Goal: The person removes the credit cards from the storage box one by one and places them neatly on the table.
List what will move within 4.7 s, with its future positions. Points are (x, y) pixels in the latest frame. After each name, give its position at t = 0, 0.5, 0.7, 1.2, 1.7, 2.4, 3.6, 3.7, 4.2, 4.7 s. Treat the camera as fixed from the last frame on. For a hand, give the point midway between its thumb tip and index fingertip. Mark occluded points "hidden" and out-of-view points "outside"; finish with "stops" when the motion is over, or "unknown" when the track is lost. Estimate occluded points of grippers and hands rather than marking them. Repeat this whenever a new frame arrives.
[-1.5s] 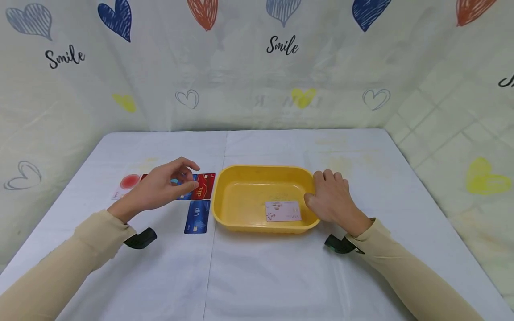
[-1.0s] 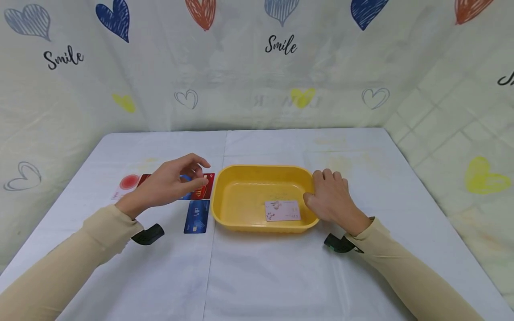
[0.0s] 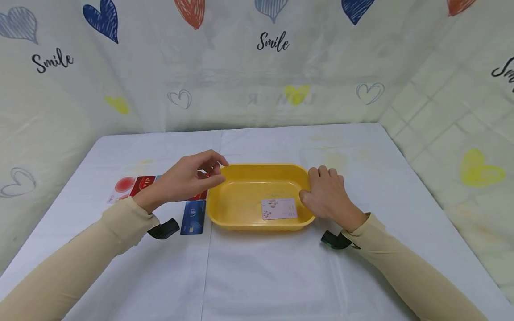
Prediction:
left hand: (231, 175) (238, 174) (241, 172) (251, 172) (259, 172) (272, 173) (290, 196) (291, 198) (294, 206) (293, 209)

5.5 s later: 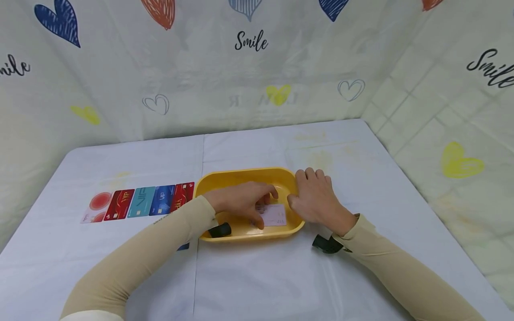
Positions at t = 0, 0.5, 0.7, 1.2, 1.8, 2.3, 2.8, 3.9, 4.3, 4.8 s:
pale pink floral card: (270, 215) (270, 215) (269, 215) (268, 216) (268, 221) (267, 219) (265, 216) (262, 207) (258, 204) (250, 202)
left hand: (278, 213) (277, 216) (278, 215) (277, 210) (275, 211) (274, 208) (272, 206) (268, 197) (262, 195) (253, 193)

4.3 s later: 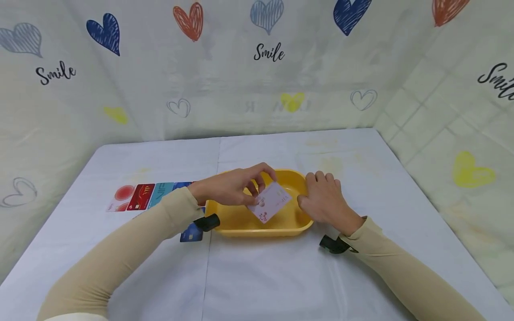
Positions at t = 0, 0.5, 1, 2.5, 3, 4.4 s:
pale pink floral card: (270, 202) (263, 199) (254, 196) (213, 192) (195, 196) (172, 215)
left hand: (274, 193) (266, 191) (255, 188) (211, 186) (193, 191) (172, 209)

